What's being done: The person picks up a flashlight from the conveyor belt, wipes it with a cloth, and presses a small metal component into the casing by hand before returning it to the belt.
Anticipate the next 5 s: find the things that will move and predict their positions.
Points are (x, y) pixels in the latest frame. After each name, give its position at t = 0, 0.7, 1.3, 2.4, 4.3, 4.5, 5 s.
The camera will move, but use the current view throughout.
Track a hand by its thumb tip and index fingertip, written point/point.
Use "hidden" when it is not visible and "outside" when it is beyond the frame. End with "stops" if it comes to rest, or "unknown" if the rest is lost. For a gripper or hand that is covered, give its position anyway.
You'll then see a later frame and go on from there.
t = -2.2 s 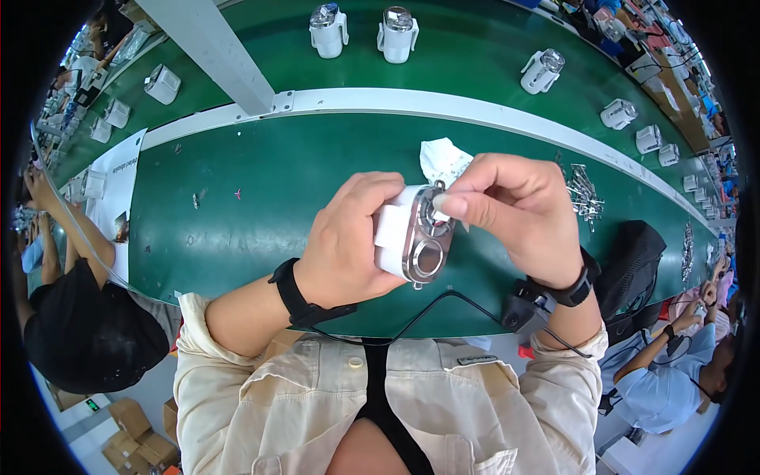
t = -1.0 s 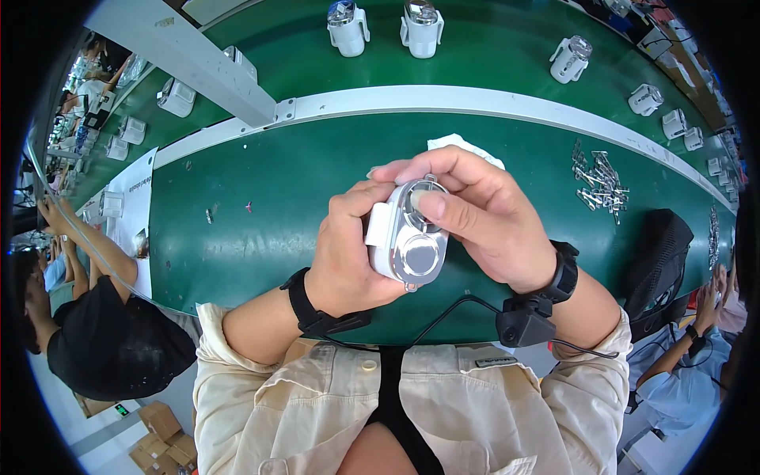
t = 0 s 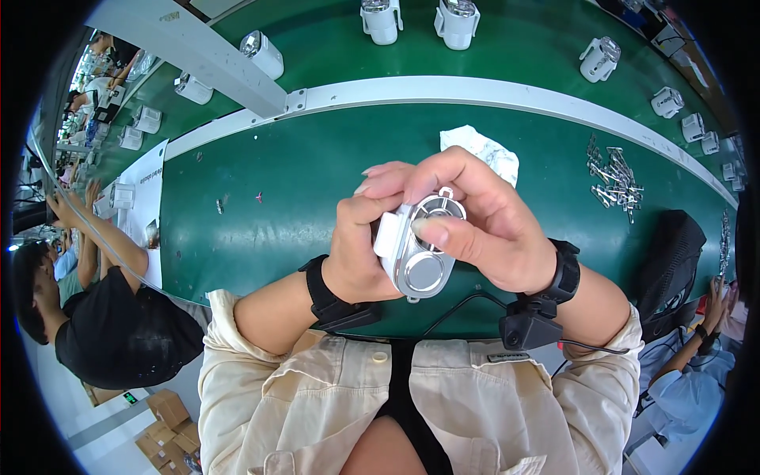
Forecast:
white flashlight with chrome top: (419, 243) (353, 269) (545, 60) stops
white flashlight with chrome top: (456, 21) (456, 21) (456, 21) (429, 232) (427, 209) stops
left hand: (444, 258)/(399, 198) (434, 272)/(359, 192) (415, 262)/(304, 159) (423, 288)/(401, 172) (430, 240)/(380, 153) (431, 237)/(390, 157) (429, 236)/(391, 161)
right hand: (430, 230)/(406, 198) (363, 304)/(353, 159) (518, 21)/outside (431, 245)/(432, 219) (441, 196)/(421, 168) (451, 207)/(427, 177) (449, 220)/(433, 185)

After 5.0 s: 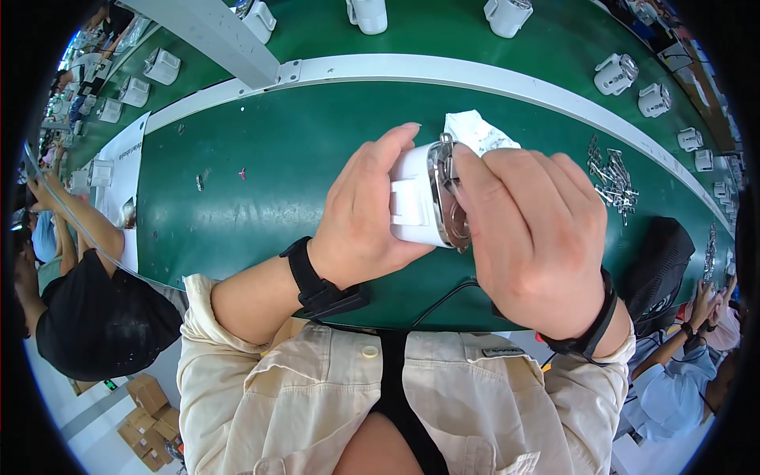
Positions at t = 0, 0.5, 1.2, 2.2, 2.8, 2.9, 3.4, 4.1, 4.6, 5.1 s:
white flashlight with chrome top: (430, 195) (429, 206) (427, 201) (422, 235) (422, 234) (425, 228) (406, 219) (410, 228) (408, 220) (411, 237)
left hand: (443, 220)/(415, 129) (449, 238)/(415, 138) (451, 225)/(420, 134) (432, 244)/(412, 167) (435, 243)/(411, 160) (437, 240)/(410, 160) (411, 268)/(366, 169) (406, 261)/(369, 179) (401, 253)/(364, 178) (412, 267)/(377, 178)
right hand: (480, 204)/(472, 160) (478, 209)/(462, 159) (483, 227)/(461, 176) (439, 234)/(356, 176) (426, 210)/(355, 191) (417, 213)/(355, 197) (392, 217)/(375, 137) (403, 227)/(377, 207) (397, 229)/(371, 210) (362, 234)/(338, 165)

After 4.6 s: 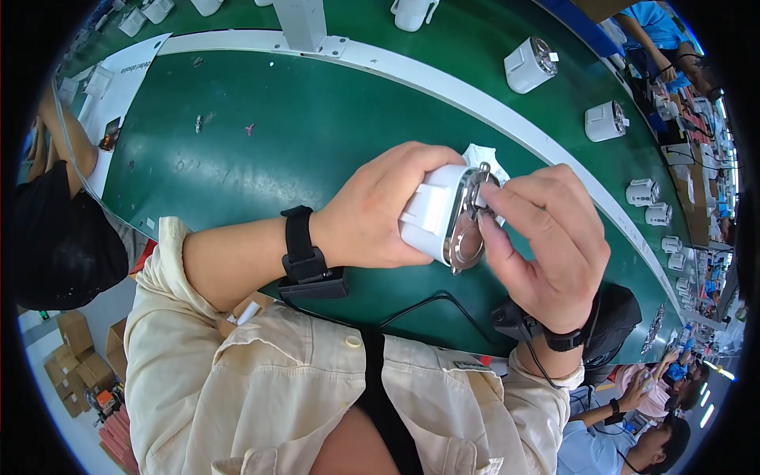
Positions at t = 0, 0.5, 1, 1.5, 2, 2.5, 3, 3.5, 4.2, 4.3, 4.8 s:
white flashlight with chrome top: (448, 217) (454, 232) (464, 231) (471, 226) (646, 138) (638, 151) stops
white flashlight with chrome top: (606, 121) (606, 121) (606, 121) (606, 121) (606, 121) (669, 154) (590, 193) (474, 246) (468, 210) (468, 207) (479, 220)
left hand: (454, 243)/(463, 165) (468, 258)/(486, 169) (467, 248)/(491, 169) (477, 257)/(507, 169) (523, 253)/(551, 112) (538, 258)/(568, 125) (514, 274)/(529, 108) (482, 306)/(539, 208) (488, 224)/(526, 166) (487, 217)/(528, 162) (504, 251)/(543, 160)
right hand: (490, 219)/(494, 194) (488, 211)/(483, 145) (523, 203)/(460, 166) (542, 209)/(479, 152) (680, 130)/(657, 111) (677, 142)/(692, 149) (628, 222)/(634, 158) (556, 267)/(567, 240) (533, 212)/(547, 196) (527, 211)/(540, 192) (570, 201)/(531, 152)

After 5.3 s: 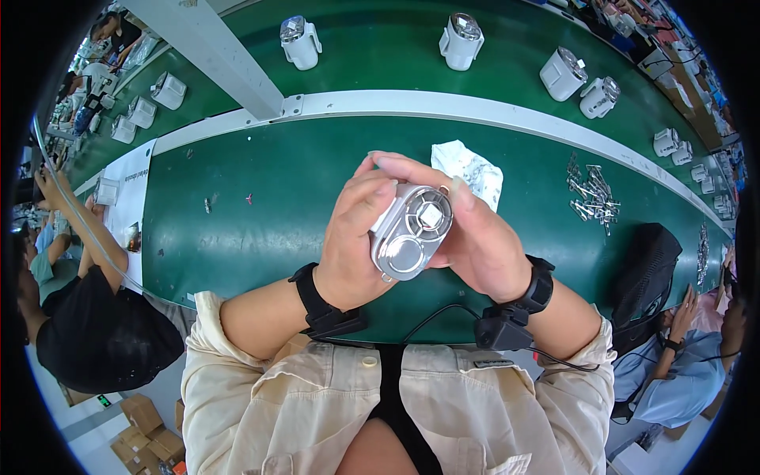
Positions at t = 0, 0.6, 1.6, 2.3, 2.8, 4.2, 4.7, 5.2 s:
white flashlight with chrome top: (410, 232) (470, 158) (641, 113) stops
white flashlight with chrome top: (563, 74) (563, 74) (598, 101) (430, 272) (416, 243) (417, 261) (418, 270) (425, 263)
left hand: (434, 252)/(397, 186) (451, 254)/(397, 149) (434, 277)/(373, 150) (438, 315)/(454, 206) (431, 264)/(400, 181) (443, 268)/(398, 219) (447, 275)/(392, 229) (453, 275)/(394, 206)
right hand: (435, 197)/(388, 167) (512, 113)/(469, 97) (606, 122)/(633, 64) (478, 273)/(466, 244) (437, 224)/(447, 218) (436, 246)/(386, 203) (441, 257)/(388, 211) (455, 233)/(389, 182)

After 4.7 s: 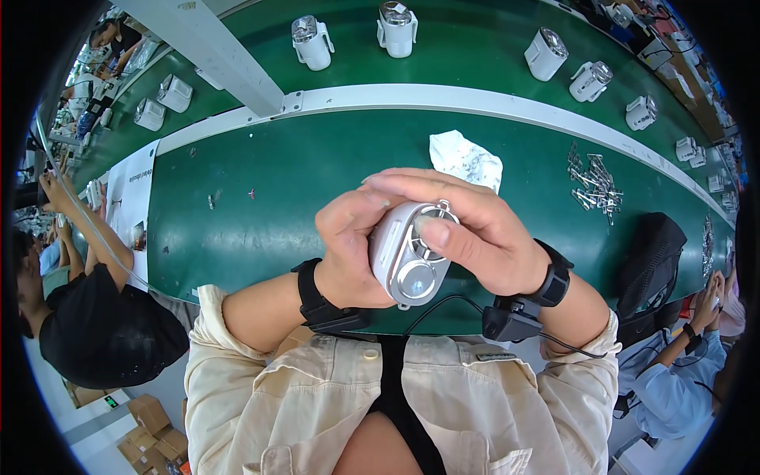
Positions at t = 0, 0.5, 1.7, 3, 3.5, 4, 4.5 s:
white flashlight with chrome top: (412, 253) (416, 246) (532, 51) stops
white flashlight with chrome top: (546, 53) (546, 53) (573, 113) (424, 266) (430, 255) (427, 253) (425, 248)
left hand: (442, 259)/(384, 211) (447, 259)/(384, 190) (429, 267)/(386, 145) (419, 325)/(428, 228) (424, 319)/(427, 220) (420, 318)/(416, 216) (427, 304)/(417, 213)
right hand: (428, 234)/(380, 196) (437, 210)/(380, 168) (576, 137)/(573, 30) (453, 250)/(454, 237) (453, 242)/(439, 215) (461, 243)/(439, 208) (468, 238)/(457, 215)

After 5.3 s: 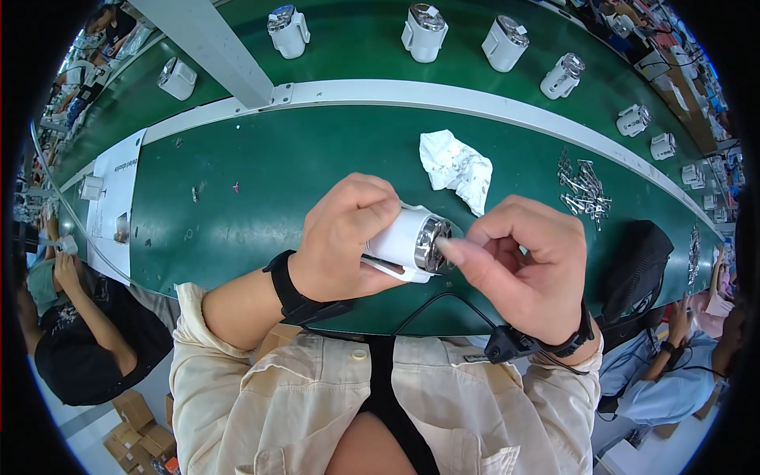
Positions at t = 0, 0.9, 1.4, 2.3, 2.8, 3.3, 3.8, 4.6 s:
white flashlight with chrome top: (407, 242) (399, 281) (414, 287) (417, 280) (422, 316) (432, 296) (418, 273) (427, 286)
left hand: (419, 268)/(399, 206) (400, 331)/(396, 237) (408, 336)/(417, 245) (418, 333)/(411, 242) (402, 369)/(430, 277) (422, 350)/(436, 257) (427, 322)/(419, 238) (430, 319)/(432, 234)
right hand: (456, 253)/(472, 250) (450, 281)/(438, 256) (451, 295)/(451, 263) (467, 281)/(468, 264) (482, 310)/(469, 301) (476, 286)/(475, 277) (461, 296)/(457, 271) (431, 292)/(391, 229)

